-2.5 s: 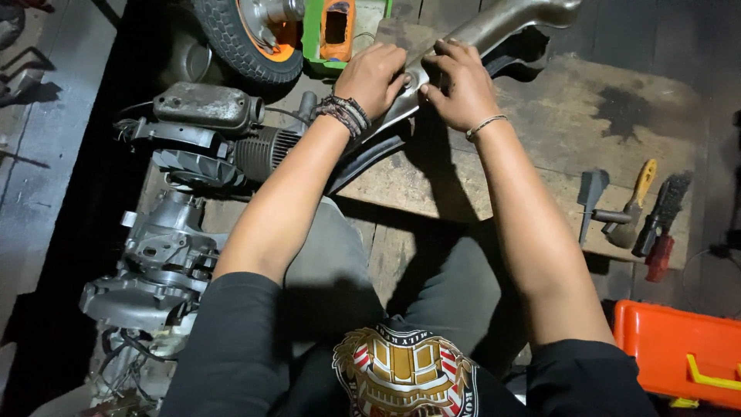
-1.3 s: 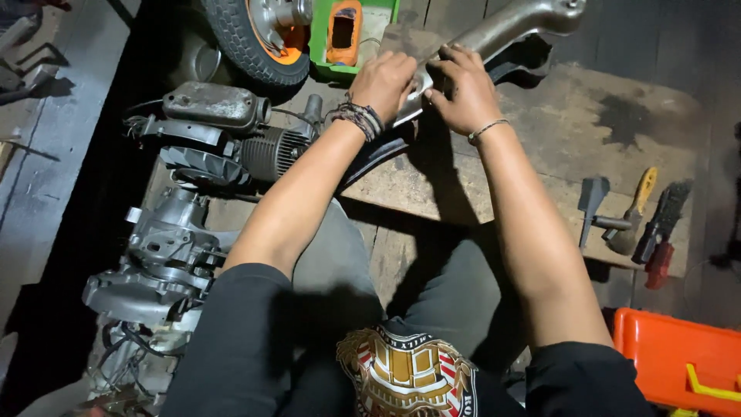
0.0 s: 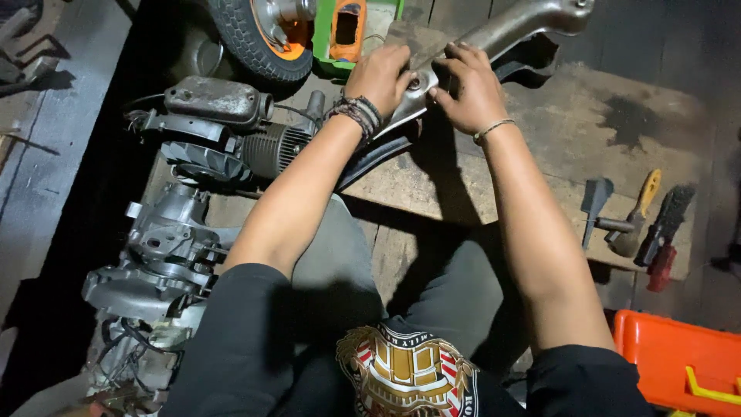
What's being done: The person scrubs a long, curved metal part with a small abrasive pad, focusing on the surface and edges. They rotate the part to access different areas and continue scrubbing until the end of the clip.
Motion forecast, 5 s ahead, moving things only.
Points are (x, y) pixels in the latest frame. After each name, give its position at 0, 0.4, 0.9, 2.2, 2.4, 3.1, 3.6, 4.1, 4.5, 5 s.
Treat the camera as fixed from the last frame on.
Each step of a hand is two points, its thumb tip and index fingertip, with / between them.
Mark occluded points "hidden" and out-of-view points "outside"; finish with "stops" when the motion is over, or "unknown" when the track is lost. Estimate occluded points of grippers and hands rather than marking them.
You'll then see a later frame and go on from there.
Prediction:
left hand: (410, 71)/(402, 69) (415, 70)/(408, 72) (412, 61)/(397, 68) (411, 69)/(408, 69) (410, 70)/(406, 69) (415, 70)/(409, 68) (414, 75)/(407, 76) (417, 75)/(408, 75) (420, 78)/(414, 79) (418, 76)/(408, 76)

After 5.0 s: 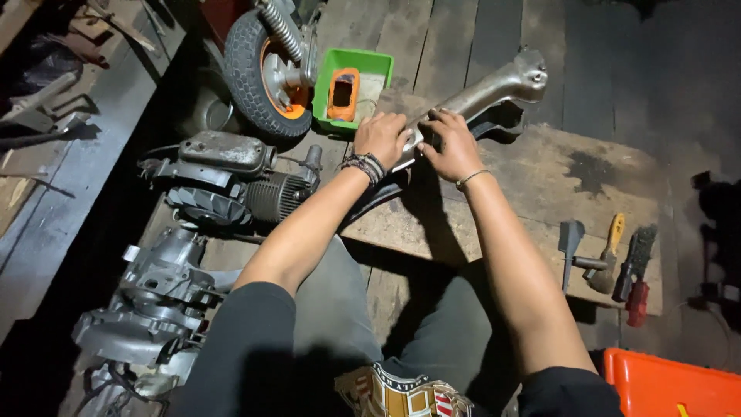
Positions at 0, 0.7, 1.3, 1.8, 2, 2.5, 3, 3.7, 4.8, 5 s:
small folded abrasive pad: hidden (373, 106) (390, 112) (414, 116) (453, 105) (418, 130) (420, 127) (417, 132) hidden hidden
left hand: (408, 133)/(400, 133) (370, 96)/(361, 106) (394, 112)/(386, 113) (405, 123)/(399, 112) (397, 179)/(377, 131) (397, 178)/(384, 160) (375, 182)/(367, 166) (383, 172)/(378, 156) (399, 164)/(385, 145) (399, 165)/(386, 146)
right hand: (420, 148)/(422, 125) (422, 146)/(424, 122) (423, 140)/(429, 107) (423, 117)/(429, 118) (454, 110)/(457, 100) (417, 133)/(424, 133) (427, 121)/(430, 125) (422, 130)/(420, 130) (408, 148)/(408, 141) (407, 146)/(407, 140)

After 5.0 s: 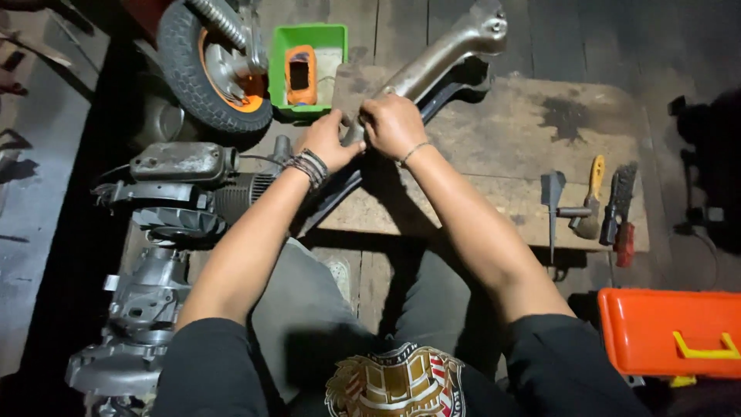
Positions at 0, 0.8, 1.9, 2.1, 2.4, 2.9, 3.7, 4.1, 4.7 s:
small folded abrasive pad: hidden hidden (363, 104) (376, 91) (400, 74) (449, 94) (490, 138) (489, 165) (475, 172)
left hand: (364, 145)/(347, 127) (363, 142)/(346, 125) (366, 142)/(346, 124) (365, 142)/(342, 109) (369, 162)/(341, 129) (346, 181)/(335, 166) (357, 177)/(326, 146) (355, 181)/(328, 172) (355, 193)/(332, 183)
right hand: (369, 123)/(368, 117) (369, 124)/(368, 114) (370, 95)/(369, 92) (382, 86)/(383, 89) (410, 69)/(407, 67) (459, 81)/(457, 87) (497, 123)/(500, 130) (486, 162)/(508, 165) (416, 65)/(406, 76)

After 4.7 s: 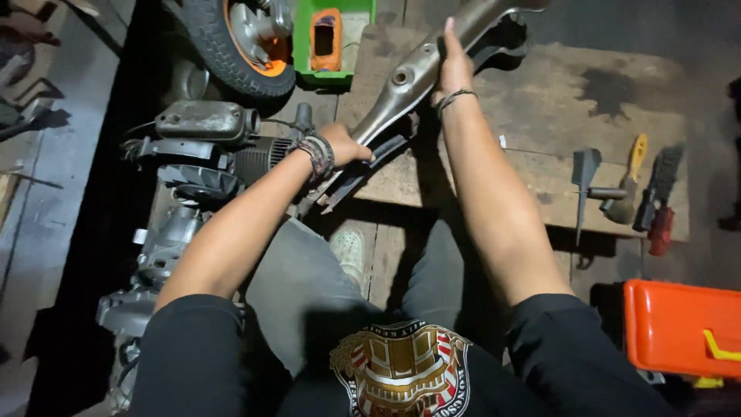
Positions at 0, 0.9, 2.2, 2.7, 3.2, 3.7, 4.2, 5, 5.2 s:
long curved metal part: (430, 56) (486, 71) (485, 56) (485, 47) (509, 59) (499, 55) (498, 66) (486, 83) (484, 86)
left hand: (374, 157)/(351, 148) (405, 148)/(377, 135) unknown
right hand: (448, 19)/(437, 34) (541, 16)/(503, 28) (575, 58)/(560, 63) (548, 60)/(533, 68) (571, 137)/(547, 141) (560, 158)/(535, 168) (502, 76)/(481, 101) (564, 140)/(573, 148) (531, 139)/(553, 142)

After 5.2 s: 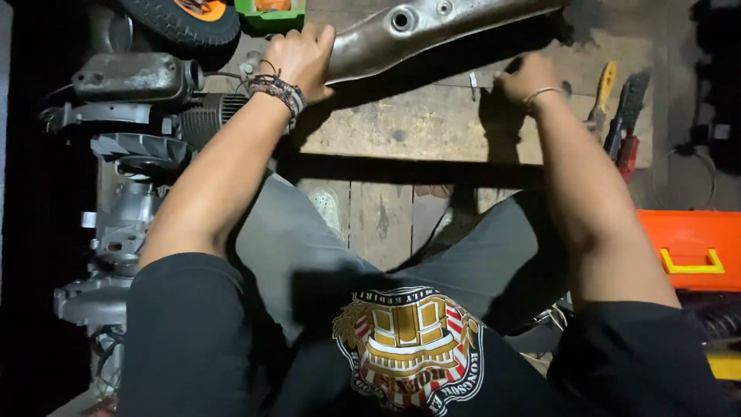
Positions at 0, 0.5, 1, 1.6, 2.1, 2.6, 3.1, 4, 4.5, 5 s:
long curved metal part: (442, 16) (438, 35) (436, 36) (430, 41) (434, 38) stops
small folded abrasive pad: (474, 82) (470, 92) (438, 79) (377, 56) (396, 27) (390, 45) (413, 28) (389, 34) (383, 48) (410, 44)
left hand: (329, 93)/(323, 38) (329, 108)/(323, 58) (333, 111)/(323, 60) (331, 110)/(320, 60) (334, 112)/(321, 63) (335, 111)/(324, 56) (357, 87)/(348, 43) stops
right hand: (495, 76)/(517, 78) (469, 91)/(480, 84) (476, 103)/(481, 98) (379, 49)/(387, 44) (403, 24)/(406, 24) (399, 45)/(407, 42) (420, 27)/(436, 30) (395, 34)/(405, 36) (392, 52)/(405, 50) (414, 42)/(423, 38)

